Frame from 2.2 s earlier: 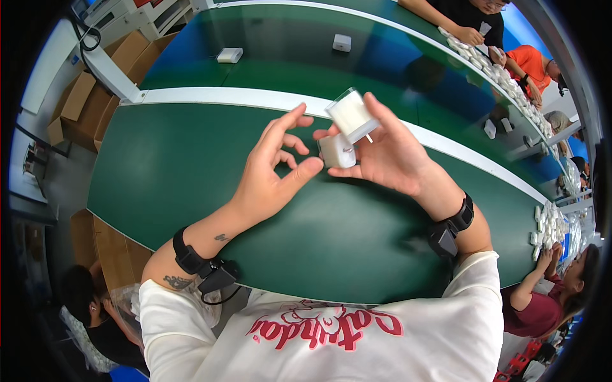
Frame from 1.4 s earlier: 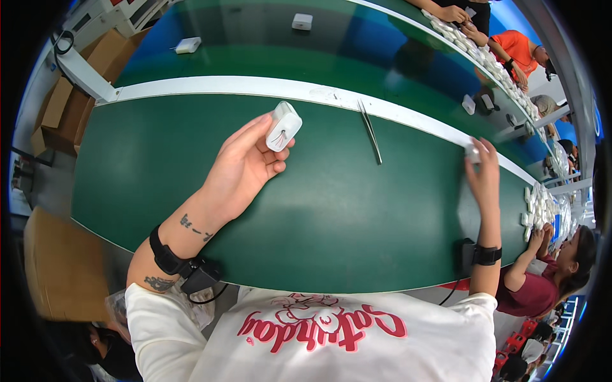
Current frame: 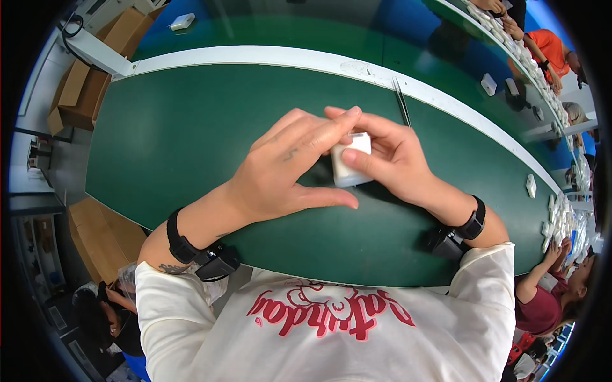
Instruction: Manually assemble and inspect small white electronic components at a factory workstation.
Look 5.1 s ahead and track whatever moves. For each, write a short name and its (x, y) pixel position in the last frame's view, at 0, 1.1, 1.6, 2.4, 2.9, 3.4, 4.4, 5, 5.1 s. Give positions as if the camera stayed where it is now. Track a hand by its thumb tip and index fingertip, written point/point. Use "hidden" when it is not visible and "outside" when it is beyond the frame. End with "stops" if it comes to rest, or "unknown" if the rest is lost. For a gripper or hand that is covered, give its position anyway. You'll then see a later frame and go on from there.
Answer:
white charger plug: (351, 159) (152, 14) stops
white charger plug: hidden (451, 60) (380, 105) (340, 129) (300, 103) (309, 112) (318, 119) stops
metal tweezers: (402, 101) (402, 101) (402, 101) (402, 101) (404, 125) (383, 104) (385, 91) (379, 110) (380, 112)
left hand: (347, 196)/(361, 112) (296, 89)/(274, 41) (335, 162)/(334, 78) (335, 159)/(335, 89) (317, 120)/(317, 63) (325, 130)/(321, 76) (324, 136)/(317, 77) (320, 130)/(315, 83) (320, 132)/(315, 85)
right hand: (348, 157)/(331, 109) (438, 63)/(447, 42) (370, 144)/(377, 66) (364, 158)/(368, 89) (401, 118)/(419, 106) (388, 118)/(382, 101) (383, 109)/(379, 107) (380, 121)/(381, 112) (378, 124)/(380, 114)

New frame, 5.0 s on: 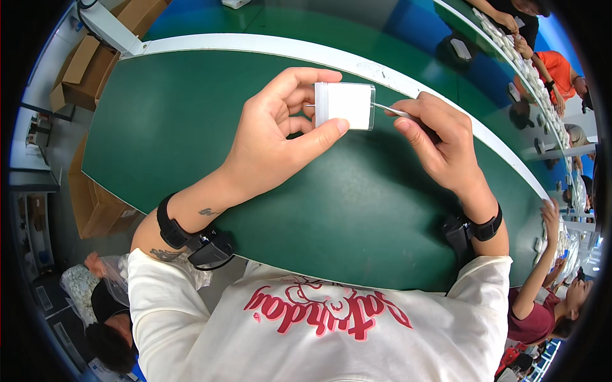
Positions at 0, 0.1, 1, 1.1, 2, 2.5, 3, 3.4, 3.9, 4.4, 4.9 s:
white charger plug: (343, 106) (345, 108) (375, 126) (372, 125) outside stops
white charger plug: (461, 49) (461, 49) (461, 49) (461, 49) (423, 26) (371, 102) (372, 107) (410, 3) stops
white charger plug: hidden hidden (507, 74) (507, 74) (507, 74) (507, 74) (507, 74) (458, 46) (453, 35) (456, 67) (418, 35)
metal tweezers: (396, 112) (397, 114) (403, 147) (403, 151) (385, 127) stops
left hand: (338, 125)/(336, 79) (338, 127)/(337, 80) (345, 162)/(355, 84) (346, 159)/(351, 88) (332, 98)/(333, 71) (341, 138)/(349, 70) (352, 142)/(349, 61) (326, 114)/(328, 64) (329, 116)/(341, 93) (339, 119)/(350, 103) (353, 303)/(356, 293)
right hand: (396, 123)/(398, 114) (395, 125)/(397, 116) (369, 164)/(372, 91) (367, 165)/(368, 93) (418, 30)/(430, 15) (414, 103)/(361, 58) (372, 134)/(389, 59) (455, 44)/(457, 34) (475, 38)/(453, 17) (436, 79)/(450, 33) (422, 52)/(424, 34)

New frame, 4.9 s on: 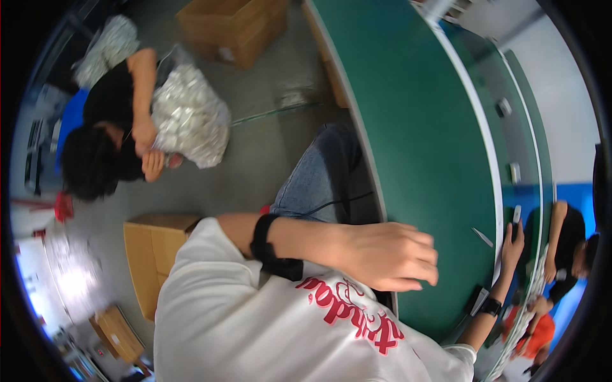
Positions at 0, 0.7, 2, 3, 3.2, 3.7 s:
large cardboard box of chargers: (330, 67) (330, 67) (330, 67) (386, 49) (383, 44) (411, 2)
left hand: (413, 288)/(426, 282) (299, 89)/(305, 87) outside outside outside (416, 7)/(417, 8)
right hand: (510, 224)/(519, 219) (409, 54)/(400, 37) (354, 79)/(361, 86) (340, 38)/(324, 45) (336, 33)/(325, 37) (339, 27)/(334, 30)

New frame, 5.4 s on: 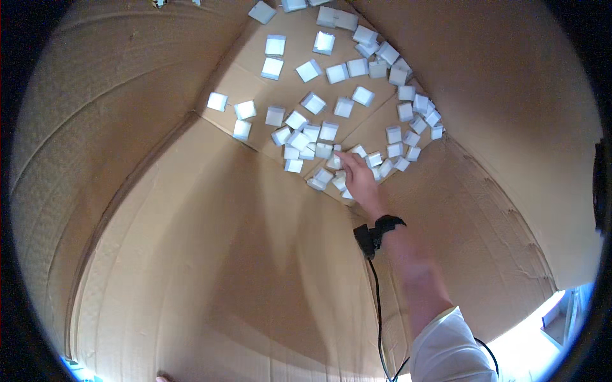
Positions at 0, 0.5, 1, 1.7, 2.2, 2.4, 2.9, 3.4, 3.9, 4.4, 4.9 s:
large cardboard box of chargers: (311, 162) (310, 171) (301, 173) (294, 174) (283, 175) (278, 181) (228, 284) (243, 297) (282, 292) (351, 230) (384, 235)
left hand: (159, 375)/(150, 364) (160, 374)/(141, 372) (159, 381)/(165, 370) (164, 381)/(176, 367) (168, 381)/(181, 366) (177, 368)/(182, 357) (178, 363)/(158, 337) (179, 358)/(158, 337) (174, 352)/(152, 331) (175, 332)/(136, 301) unknown
right hand: (348, 167)/(339, 152) (347, 187)/(348, 180) (337, 149)/(347, 146) (303, 165)/(299, 153) (358, 160)/(367, 143) (355, 193)/(356, 186) (328, 254)/(330, 239) (320, 262)/(325, 246) (319, 272)/(325, 255) (349, 354)/(353, 333) unknown

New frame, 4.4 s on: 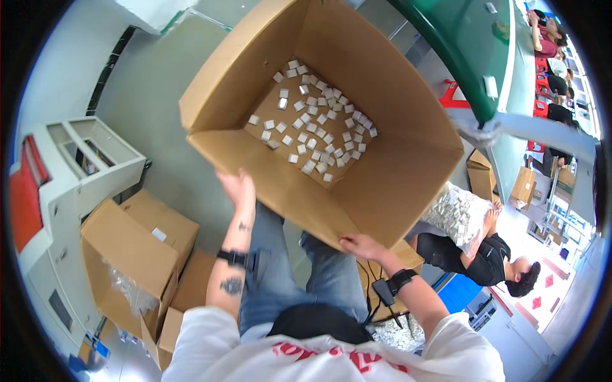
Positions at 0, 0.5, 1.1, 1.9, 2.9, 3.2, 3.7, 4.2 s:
large cardboard box of chargers: (318, 129) (345, 147) stops
left hand: (244, 166)/(221, 160) outside outside (453, 204)/(451, 194) (448, 189)/(442, 179) (412, 250)/(405, 243) (447, 234)/(441, 234) (447, 246)/(443, 243)
right hand: (340, 242)/(341, 238) outside outside (457, 253)/(453, 254) (495, 238)/(493, 234) (468, 268)/(465, 263) (478, 265)/(476, 261) (491, 256)/(489, 247)

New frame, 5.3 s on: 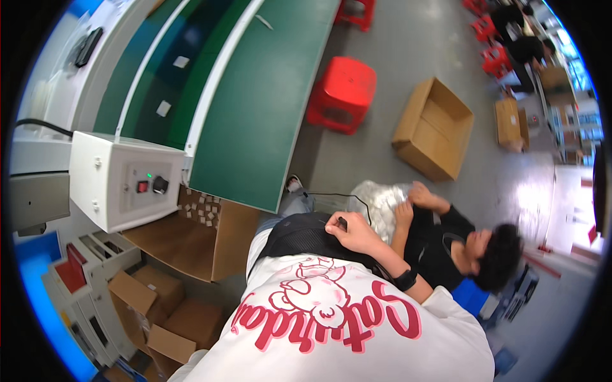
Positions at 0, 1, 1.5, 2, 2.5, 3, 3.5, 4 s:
white charger plug: (164, 108) (164, 108) (191, 89) (226, 69) (267, 51) (283, 36) (299, 22) (299, 22)
white charger plug: (181, 62) (181, 62) (181, 62) (219, 54) (272, 51) (282, 40) (293, 29) (293, 29)
left hand: (238, 270)/(240, 269) (257, 140)/(258, 140) (173, 91)/(156, 105) (228, 58)/(214, 57) (273, 48)/(254, 42) (349, 46)/(338, 45) (364, 18)/(357, 19) (338, 28)/(332, 28)
right hand: (328, 227)/(330, 226) (224, 119)/(213, 121) (215, 81)/(200, 77) (257, 27)/(249, 26) (268, 35)/(253, 29) (278, 28)/(268, 21) outside outside

